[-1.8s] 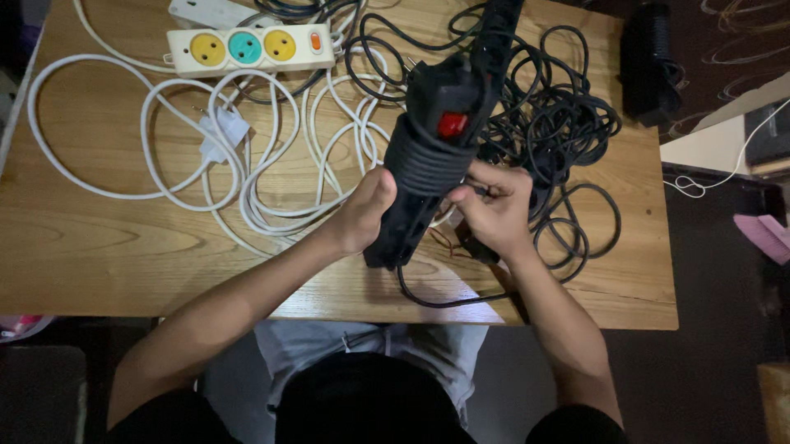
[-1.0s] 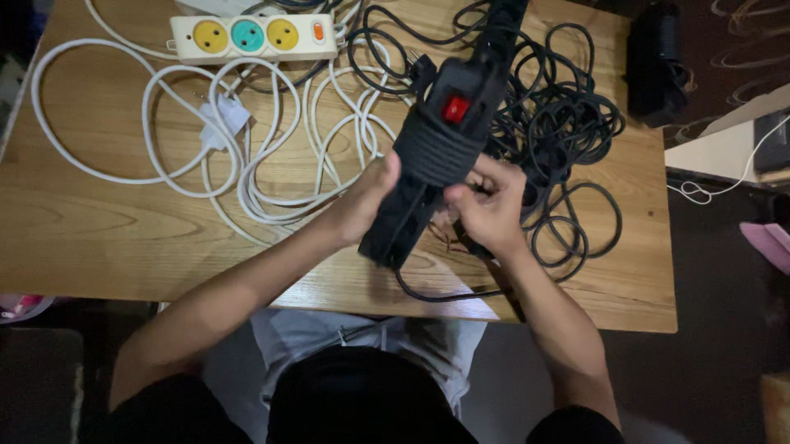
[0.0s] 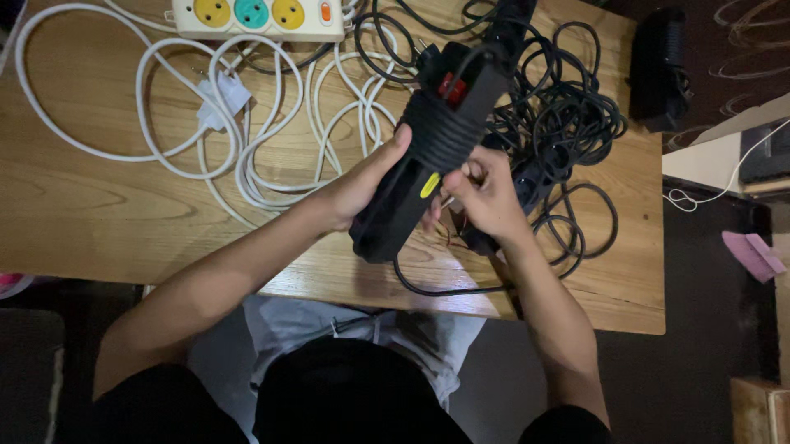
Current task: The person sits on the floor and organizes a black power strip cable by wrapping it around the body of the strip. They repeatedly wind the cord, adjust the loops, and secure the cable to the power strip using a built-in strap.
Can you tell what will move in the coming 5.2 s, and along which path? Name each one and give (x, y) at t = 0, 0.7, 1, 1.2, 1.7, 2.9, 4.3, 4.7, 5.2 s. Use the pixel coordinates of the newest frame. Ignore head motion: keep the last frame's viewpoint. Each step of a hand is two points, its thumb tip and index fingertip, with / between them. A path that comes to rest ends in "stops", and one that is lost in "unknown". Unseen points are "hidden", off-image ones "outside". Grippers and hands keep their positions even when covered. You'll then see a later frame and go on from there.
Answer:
black power strip with wound cord: (432, 150) (451, 146) (463, 172) (465, 170) (455, 172) (437, 131) (461, 122) (469, 114) (469, 114)
left hand: (398, 126)/(445, 179) (414, 145)/(404, 62) (418, 174)/(421, 92) (417, 171)/(420, 101) (413, 176)/(420, 105) (419, 210)/(434, 114) (429, 160)/(433, 84) (424, 193)/(435, 75) (418, 195)/(434, 77)
right hand: (453, 183)/(437, 169) (497, 147)/(455, 140) (510, 163)/(458, 143) (512, 163)/(457, 149) (492, 172)/(457, 149) (449, 161)/(445, 146) (483, 148)/(453, 139) (483, 148)/(462, 141) (481, 146)/(463, 135)

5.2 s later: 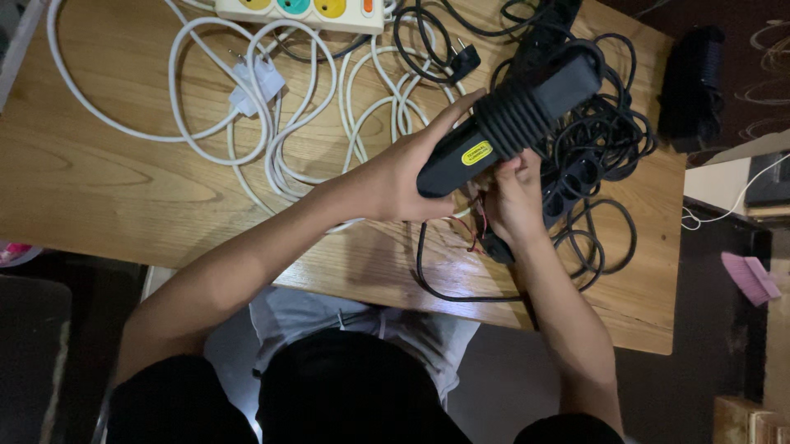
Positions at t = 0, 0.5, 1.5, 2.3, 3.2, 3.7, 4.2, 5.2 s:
black power strip with wound cord: (506, 126) (505, 125) (496, 119) (495, 119) (497, 119) (485, 119) (487, 123) (464, 150)
left hand: (449, 204)/(479, 87) (449, 206)/(478, 88) (468, 201)/(469, 79) (469, 205)/(473, 87) (470, 193)/(466, 89) (455, 199)/(461, 108) (466, 209)/(461, 119) (444, 165)/(477, 114)
right hand: (514, 158)/(493, 145) (514, 160)/(487, 149) (495, 153)/(487, 147) (492, 147)/(501, 174) (495, 152)/(491, 160) (489, 160)/(487, 156) (485, 159)/(476, 147) (468, 172)/(466, 161)

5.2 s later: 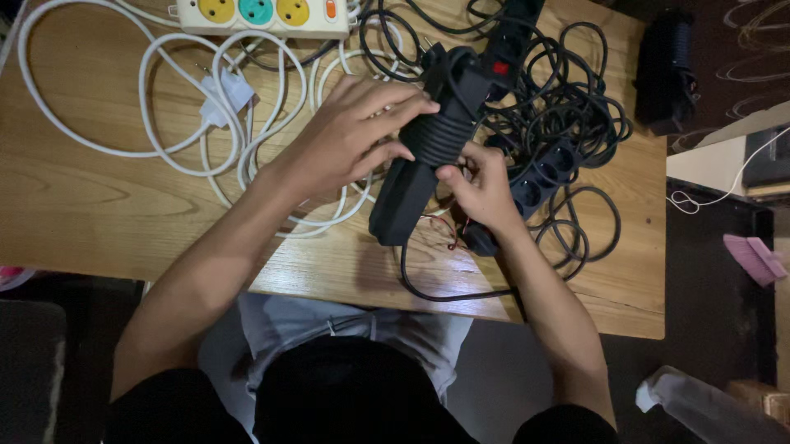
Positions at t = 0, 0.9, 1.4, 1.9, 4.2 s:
black power strip with wound cord: (431, 146) (442, 162) (451, 126) (442, 129) (512, 94)
left hand: (410, 161)/(434, 108) (405, 158)/(425, 93) (429, 164)/(432, 76) (428, 212)/(423, 76) (586, 120)/(586, 70)
right hand: (438, 167)/(438, 157) (482, 172)/(456, 156) (459, 147)/(457, 152) (458, 163)/(459, 151) (586, 121)/(657, 73)

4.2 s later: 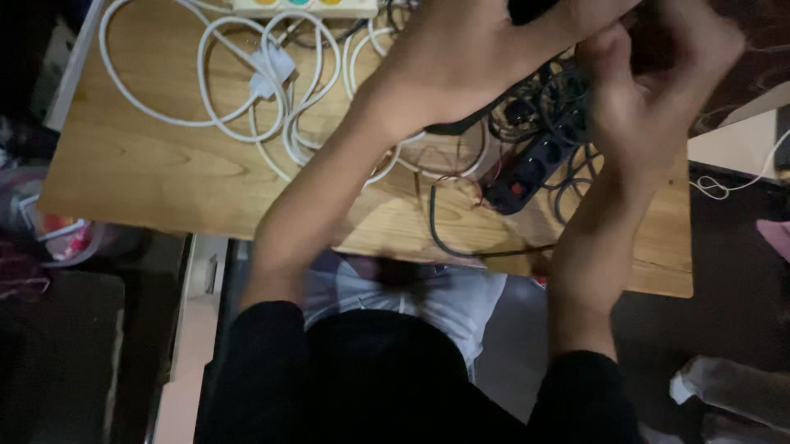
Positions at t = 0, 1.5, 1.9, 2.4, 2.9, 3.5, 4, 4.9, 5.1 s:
black power strip with wound cord: (518, 31) outside (629, 23) outside outside outside outside (633, 9) (626, 10)
left hand: (585, 32)/outside (598, 22)/outside (590, 20)/(614, 19) outside outside outside/(569, 32) outside outside outside
right hand: (593, 59)/(661, 3) (618, 9)/outside (604, 91)/outside (535, 18)/outside outside (539, 74)/outside (558, 56)/outside (589, 115)/outside (570, 110)/(722, 9)

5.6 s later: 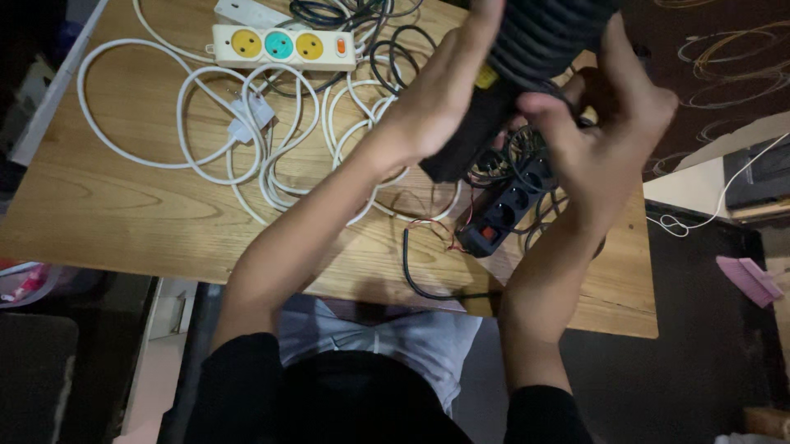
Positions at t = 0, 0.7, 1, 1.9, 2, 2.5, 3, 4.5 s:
black power strip with wound cord: (531, 55) (540, 58) (532, 75) (516, 86) (518, 79) (506, 54) (550, 45) (517, 63)
left hand: (482, 2)/(536, 49) (552, 67)/(539, 82) (490, 35)/(521, 120) (496, 37)/(535, 88) (483, 37)/(525, 85) (449, 13)/(527, 73) (522, 32)/(523, 11) (466, 23)/outside
right hand: (529, 106)/(597, 36) (528, 110)/(573, 81) (546, 150)/(589, 90) (499, 152)/(538, 73) (499, 147)/(543, 67) (497, 106)/(558, 20) (512, 84)/(553, 42) (484, 137)/(540, 36)

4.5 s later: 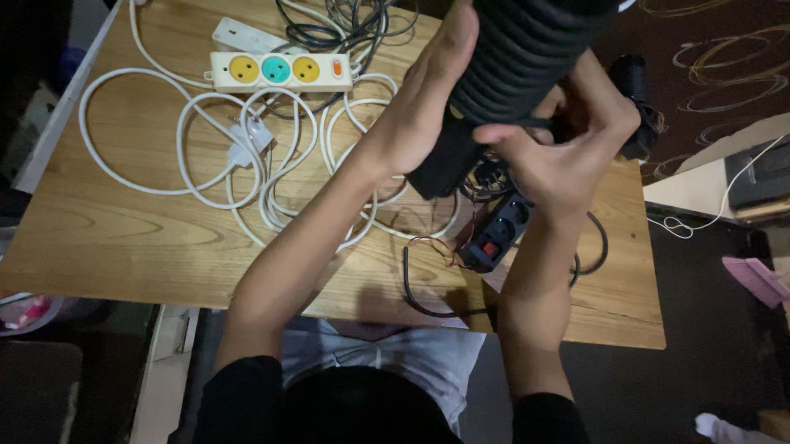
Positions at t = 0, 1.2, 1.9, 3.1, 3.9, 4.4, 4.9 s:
black power strip with wound cord: (509, 68) (510, 75) (500, 61) (547, 99) (490, 145) (495, 135) (426, 127)
left hand: (453, 33)/outside (454, 30)/(473, 76) (451, 28)/(527, 57) (478, 49)/(554, 69) (429, 79)/(511, 84) (459, 87)/(468, 68) (422, 63)/(449, 99)
right hand: (478, 143)/(531, 39) (506, 142)/(546, 99) (493, 105)/(539, 33) (517, 189)/(598, 76) (496, 191)/(566, 102) unknown

